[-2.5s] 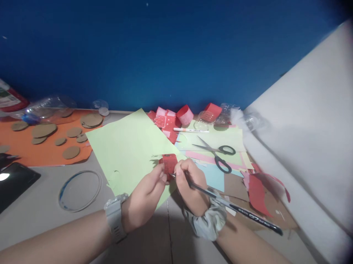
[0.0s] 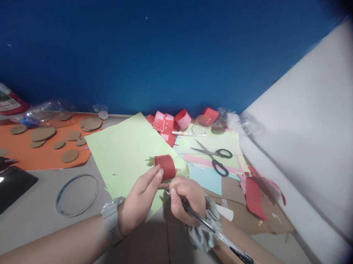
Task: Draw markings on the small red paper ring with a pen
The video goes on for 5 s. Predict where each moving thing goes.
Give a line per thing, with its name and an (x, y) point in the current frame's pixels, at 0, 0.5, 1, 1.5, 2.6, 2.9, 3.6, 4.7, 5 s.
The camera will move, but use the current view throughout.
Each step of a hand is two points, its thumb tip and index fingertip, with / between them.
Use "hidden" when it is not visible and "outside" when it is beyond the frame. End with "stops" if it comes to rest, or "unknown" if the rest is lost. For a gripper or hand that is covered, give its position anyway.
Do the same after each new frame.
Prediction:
black pen: (212, 230) (224, 216) (222, 208) (223, 205) (224, 206) (224, 206) (227, 221) (223, 216) (222, 211)
left hand: (165, 168)/(171, 170) (168, 172)/(175, 177) (169, 171)/(177, 175) (167, 171)/(177, 177) (166, 171)/(174, 176) (167, 171)/(175, 177) (164, 169)/(169, 174) (165, 169)/(170, 180) (167, 171)/(173, 181)
right hand: (174, 189)/(177, 202) (175, 175)/(177, 183) (177, 172)/(177, 180) (174, 173)/(176, 182) (174, 174)/(177, 182) (171, 177)/(175, 186) (178, 179)/(180, 191) (175, 177)/(175, 184) (175, 173)/(176, 182)

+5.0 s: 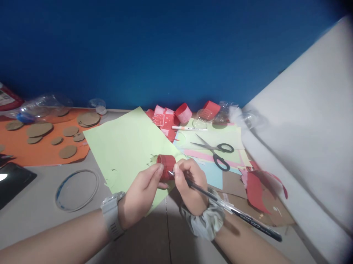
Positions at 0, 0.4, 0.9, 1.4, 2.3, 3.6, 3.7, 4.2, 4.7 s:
black pen: (223, 205) (222, 202) (222, 201) (221, 200) (222, 199) (222, 202) (223, 202) (224, 200) (226, 212)
left hand: (167, 165)/(173, 176) (166, 165)/(171, 176) (166, 165)/(170, 177) (166, 165)/(171, 176) (167, 165)/(170, 177) (166, 166)/(167, 179) (165, 165)/(167, 179) (166, 166)/(168, 178) (168, 164)/(174, 164)

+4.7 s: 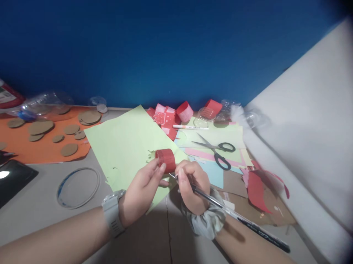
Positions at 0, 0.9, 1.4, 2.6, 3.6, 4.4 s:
black pen: (227, 210) (223, 202) (223, 200) (223, 198) (224, 201) (227, 214)
left hand: (169, 163)/(175, 162) (168, 164)/(176, 165) (169, 164)/(176, 171) stops
right hand: (179, 171)/(180, 180) (173, 166)/(177, 175) (172, 167)/(177, 176) (174, 166)/(178, 177) (172, 168)/(177, 179) (176, 174)/(180, 185)

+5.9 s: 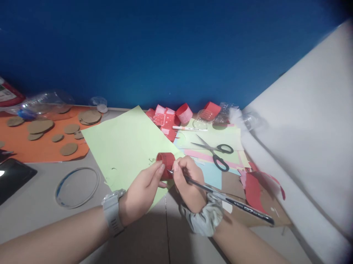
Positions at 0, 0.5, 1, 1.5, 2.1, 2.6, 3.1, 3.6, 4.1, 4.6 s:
black pen: (221, 197) (221, 194) (221, 196) (222, 197) (224, 205) (225, 214) (223, 210) (219, 203) (220, 201) (220, 200)
left hand: (168, 164)/(176, 167) (168, 164)/(176, 169) (168, 164)/(176, 167) (167, 164)/(175, 171) (165, 162)/(174, 165) (165, 163)/(172, 173) (166, 164)/(174, 173) (167, 165)/(172, 175) (168, 164)/(175, 174) (169, 164)/(175, 173)
right hand: (174, 164)/(178, 175) (172, 166)/(178, 176) (174, 165)/(177, 175) (173, 167)/(178, 177) (177, 168)/(180, 178) (177, 173)/(179, 184) (176, 170)/(179, 178) (175, 164)/(177, 174) stops

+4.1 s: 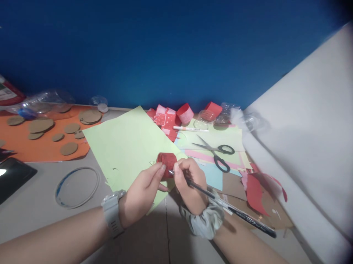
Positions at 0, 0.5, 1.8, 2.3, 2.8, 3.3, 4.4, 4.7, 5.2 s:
black pen: (222, 203) (221, 201) (223, 204) (225, 205) (228, 216) hidden (232, 216) (230, 216) (226, 203)
left hand: (169, 165)/(175, 175) (170, 165)/(175, 173) (167, 165)/(169, 177) (167, 164)/(171, 175) (169, 159)/(174, 157) (168, 164)/(176, 169) (172, 164)/(170, 174) (170, 164)/(171, 167) (169, 165)/(170, 171)
right hand: (175, 165)/(178, 175) (175, 165)/(178, 175) (172, 169)/(177, 179) (173, 170)/(177, 181) (181, 173)/(181, 181) unknown

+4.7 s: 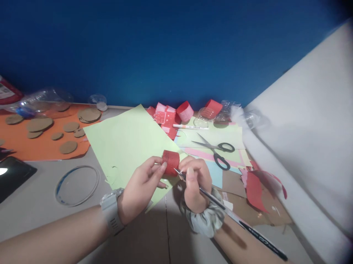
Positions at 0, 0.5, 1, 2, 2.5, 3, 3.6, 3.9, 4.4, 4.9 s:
black pen: (229, 213) (226, 201) (225, 197) (224, 199) (225, 198) (232, 216) (232, 213) (225, 198) (224, 193) (225, 192)
right hand: (188, 168)/(183, 174) (177, 165)/(181, 174) (176, 164)/(180, 174) (177, 163)/(181, 174) (176, 165)/(180, 175) (190, 171)/(182, 173) (179, 169)/(183, 177) (179, 161)/(184, 173) stops

